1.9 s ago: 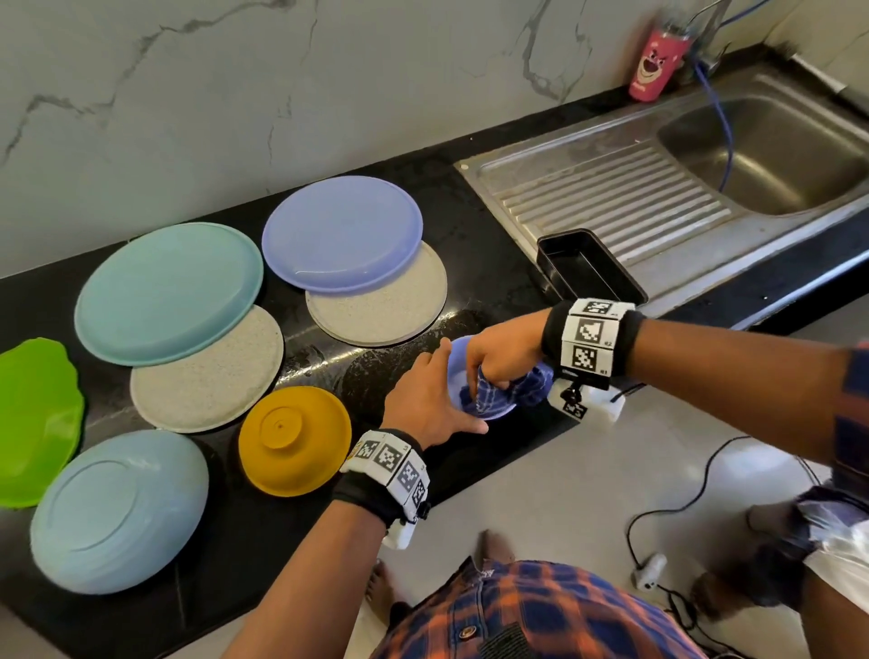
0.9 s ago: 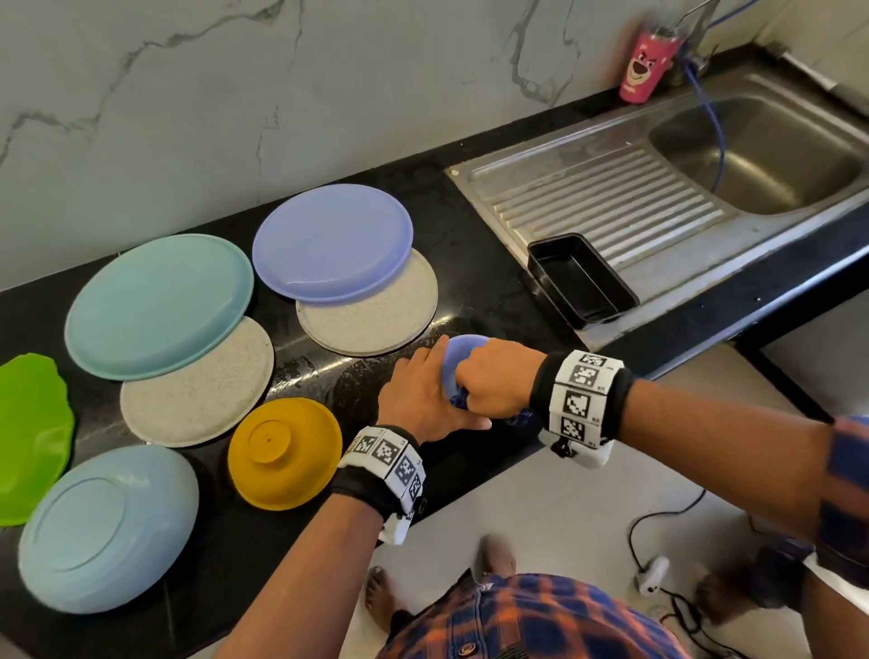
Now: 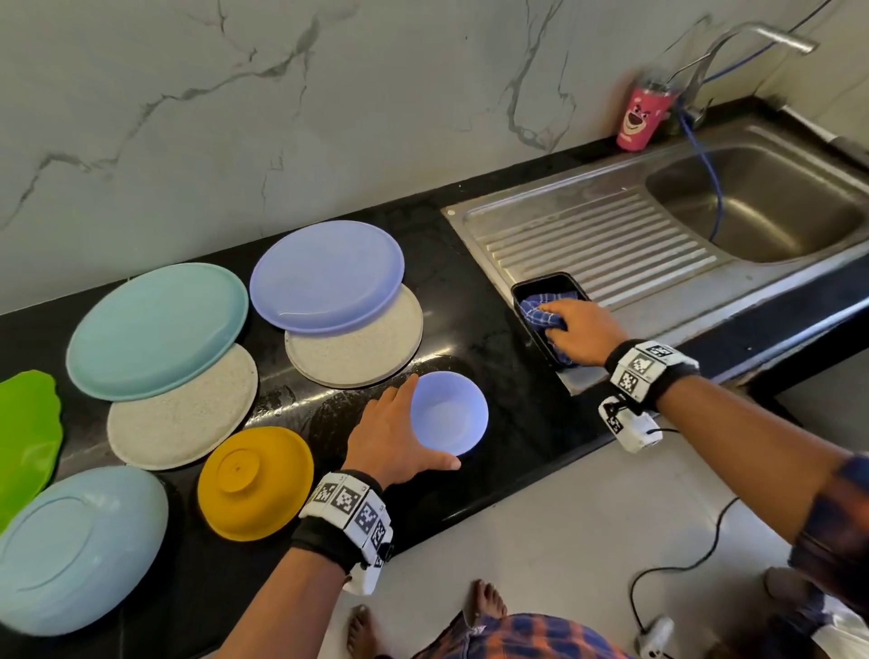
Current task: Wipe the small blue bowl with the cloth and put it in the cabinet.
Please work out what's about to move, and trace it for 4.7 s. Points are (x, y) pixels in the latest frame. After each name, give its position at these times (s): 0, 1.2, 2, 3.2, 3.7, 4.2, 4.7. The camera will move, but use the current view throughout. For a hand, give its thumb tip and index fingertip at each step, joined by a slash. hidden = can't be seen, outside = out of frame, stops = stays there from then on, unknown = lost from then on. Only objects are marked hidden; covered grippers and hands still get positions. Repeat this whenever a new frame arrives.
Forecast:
small blue bowl: (448, 412) (380, 401) hidden hidden hidden outside outside
blue checked cloth: (546, 317) (560, 331) stops
left hand: (459, 463)/(418, 378) (382, 437)/(360, 369) unknown
right hand: (551, 332)/(539, 309) (411, 415)/(394, 402) unknown

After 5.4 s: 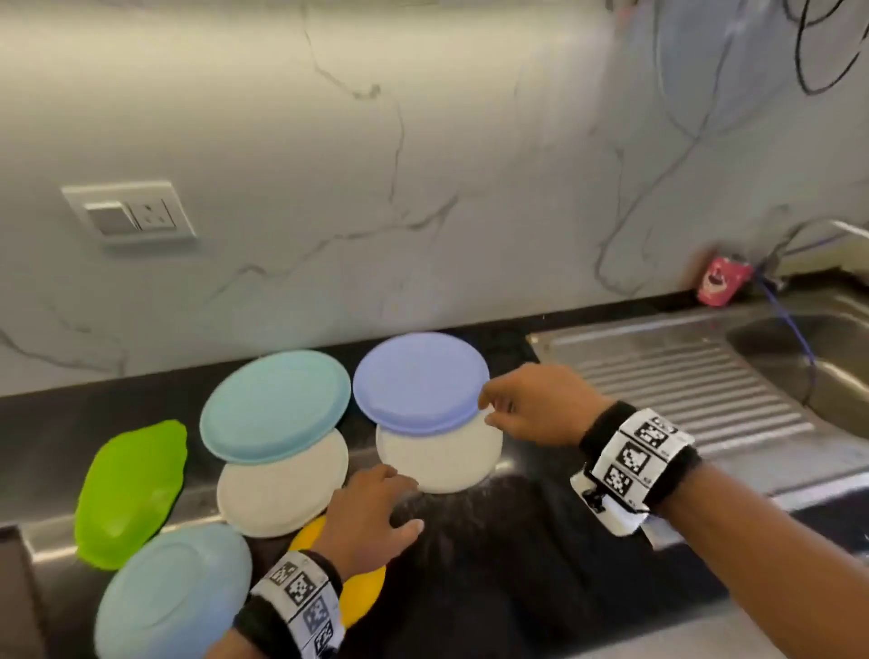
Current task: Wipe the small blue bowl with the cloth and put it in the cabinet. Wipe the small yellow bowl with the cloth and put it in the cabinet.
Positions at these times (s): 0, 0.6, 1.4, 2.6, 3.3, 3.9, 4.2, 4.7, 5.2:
blue checked cloth: hidden (650, 477) (647, 469) (556, 452) (485, 474) (511, 507) (517, 516) (498, 539) (487, 506)
small yellow bowl: (346, 573) (360, 582) (542, 522) (505, 509) (479, 534) (462, 517) (449, 504) (439, 561) (429, 579)
left hand: (423, 523)/(419, 485) (391, 604)/(382, 519) (535, 540)/(491, 462) (467, 495)/(481, 489) (447, 511)/(464, 498) (421, 499)/(443, 485) (396, 488)/(417, 473) (439, 608)/(411, 514) (437, 610)/(395, 520)
right hand: (486, 418)/(479, 407) (505, 528)/(498, 521) (646, 483)/(636, 440) (575, 486)/(550, 446) (492, 478)/(477, 457) (497, 470)/(482, 458) (505, 482)/(486, 455) (478, 520)/(484, 502) (473, 516)/(489, 479)

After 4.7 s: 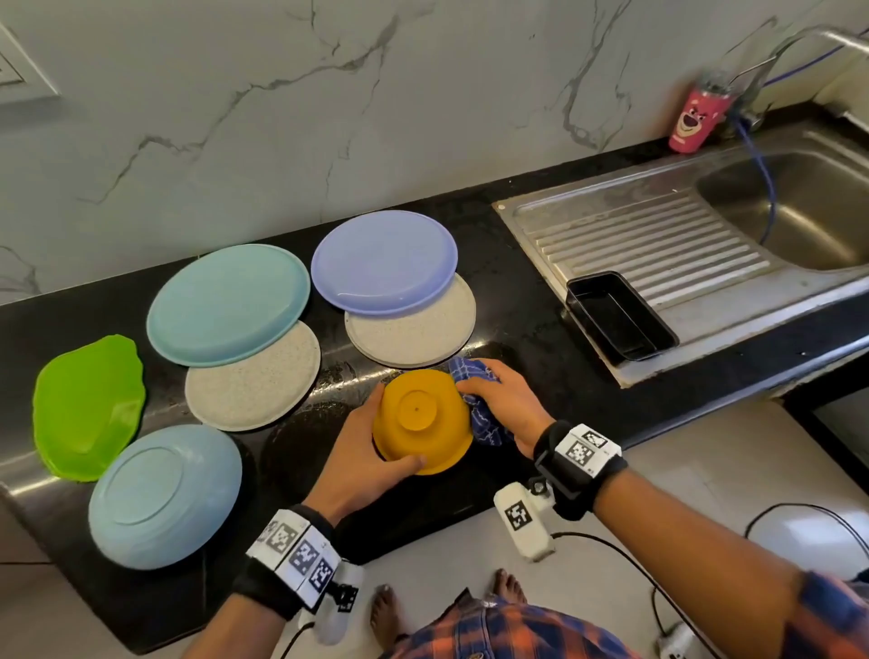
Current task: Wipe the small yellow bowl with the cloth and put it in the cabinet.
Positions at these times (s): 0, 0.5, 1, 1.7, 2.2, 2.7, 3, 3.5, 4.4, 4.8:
blue checked cloth: (479, 395) (467, 366) (441, 417) (415, 400) (402, 418) (414, 420) (403, 393) (432, 397) (431, 402) (437, 419)
small yellow bowl: (424, 420) (418, 438) (415, 437) (417, 443) (407, 445) (406, 441) (411, 442) (417, 439) (418, 437) (409, 434)
left hand: (428, 460)/(392, 386) (428, 463)/(377, 395) (430, 463)/(386, 388) (429, 465)/(388, 397) (428, 467)/(404, 415) (429, 466)/(400, 412) (429, 465)/(397, 412) (429, 465)/(385, 399) (431, 462)/(387, 397) (435, 461)/(378, 402)
right hand: (459, 383)/(463, 367) (454, 378)/(466, 344) (437, 424)/(435, 390) (418, 395)/(404, 381) (396, 439)/(386, 425) (410, 438)/(398, 431) (401, 417)/(391, 416) (423, 393)/(412, 389) (421, 380)/(414, 379) (429, 413)/(435, 390)

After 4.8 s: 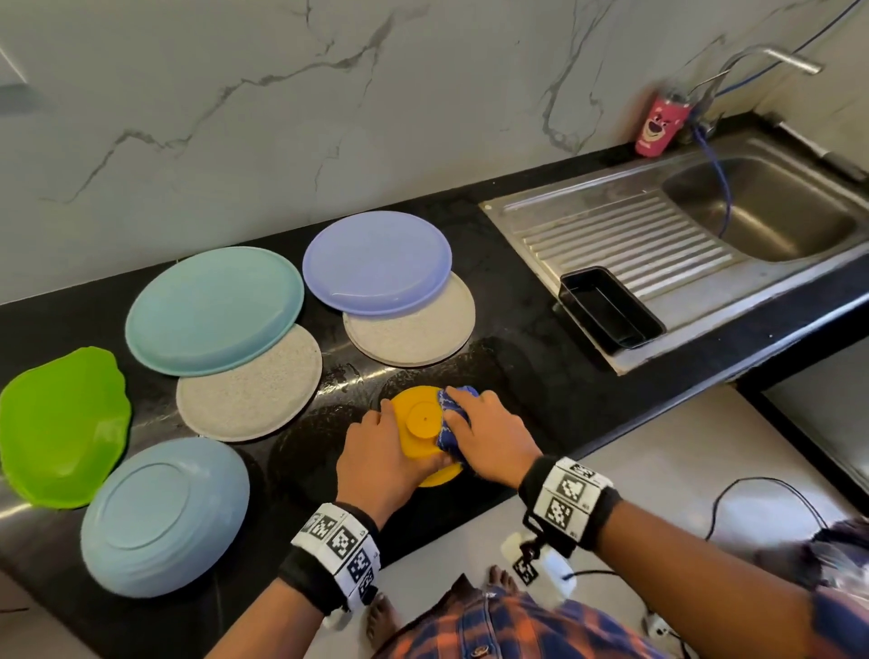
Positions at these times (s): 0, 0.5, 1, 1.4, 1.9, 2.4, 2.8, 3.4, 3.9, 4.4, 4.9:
blue checked cloth: (452, 414) (437, 397) (435, 404) (440, 402) (428, 387) (434, 395) (436, 378) (440, 417) (457, 398) (448, 424) (453, 397)
small yellow bowl: (425, 432) (411, 430) (412, 423) (413, 433) (412, 419) (414, 420) (416, 416) (414, 421) (429, 416) stops
left hand: (455, 457)/(388, 402) (412, 448)/(401, 372) (427, 440)/(392, 383) (399, 455)/(408, 382) (425, 440)/(385, 395) (403, 453)/(404, 374) (444, 440)/(395, 395) (408, 453)/(406, 377) (434, 441)/(407, 376) (416, 447)/(403, 377) (417, 444)/(410, 374)
right hand: (446, 409)/(447, 386) (421, 384)/(410, 372) (431, 402)/(423, 378) (430, 390)/(417, 376) (435, 399)/(414, 371) (438, 391)/(425, 375) (440, 398)/(423, 372) (437, 413)/(435, 388) (455, 384)/(430, 371) (445, 421)/(448, 389) (455, 383)/(430, 367)

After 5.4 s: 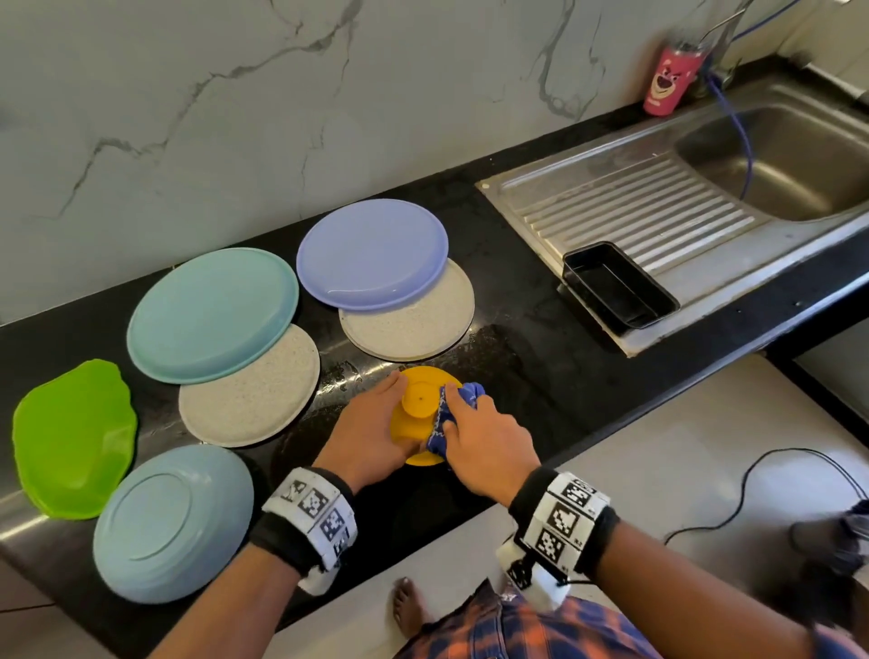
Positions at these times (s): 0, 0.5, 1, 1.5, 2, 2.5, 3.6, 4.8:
blue checked cloth: (449, 413) (448, 398) (439, 414) (466, 406) (447, 441) (465, 429) (420, 403) (434, 379)
left hand: (427, 438)/(403, 368) (407, 448)/(408, 364) (420, 431)/(395, 365) (406, 430)/(396, 362) (407, 432)/(400, 365) stops
right hand: (444, 421)/(446, 379) (449, 390)/(423, 360) (433, 425)/(433, 382) (449, 391)/(436, 361) (435, 432)/(456, 412) (463, 427)/(464, 408) (436, 416)/(403, 399) (450, 379)/(415, 371)

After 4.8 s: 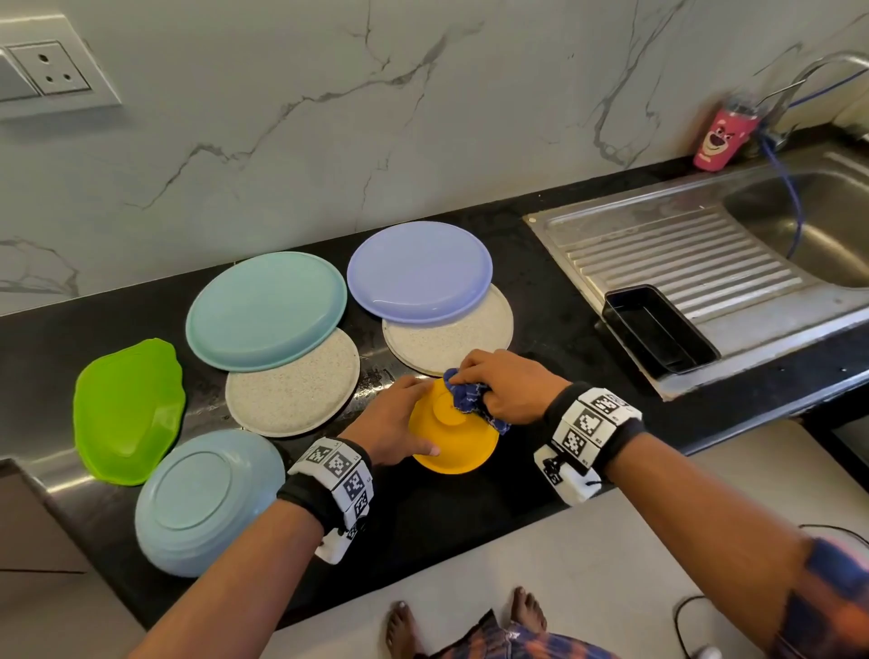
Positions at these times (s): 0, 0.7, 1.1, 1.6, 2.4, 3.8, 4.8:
blue checked cloth: (471, 397) (489, 448) (492, 420) (477, 379) (475, 394) hidden (494, 407)
left hand: (439, 450)/(431, 380) (440, 449)/(429, 378) (439, 452)/(428, 381) (438, 454)/(453, 416) (427, 481)/(440, 438) (448, 415)/(450, 405) (442, 439)/(444, 432)
right hand: (487, 398)/(453, 386) (486, 430)/(489, 413) (494, 404)/(478, 387) (472, 367)/(449, 371) (475, 377)/(461, 368) (388, 428)/(384, 397) (505, 391)/(477, 379)

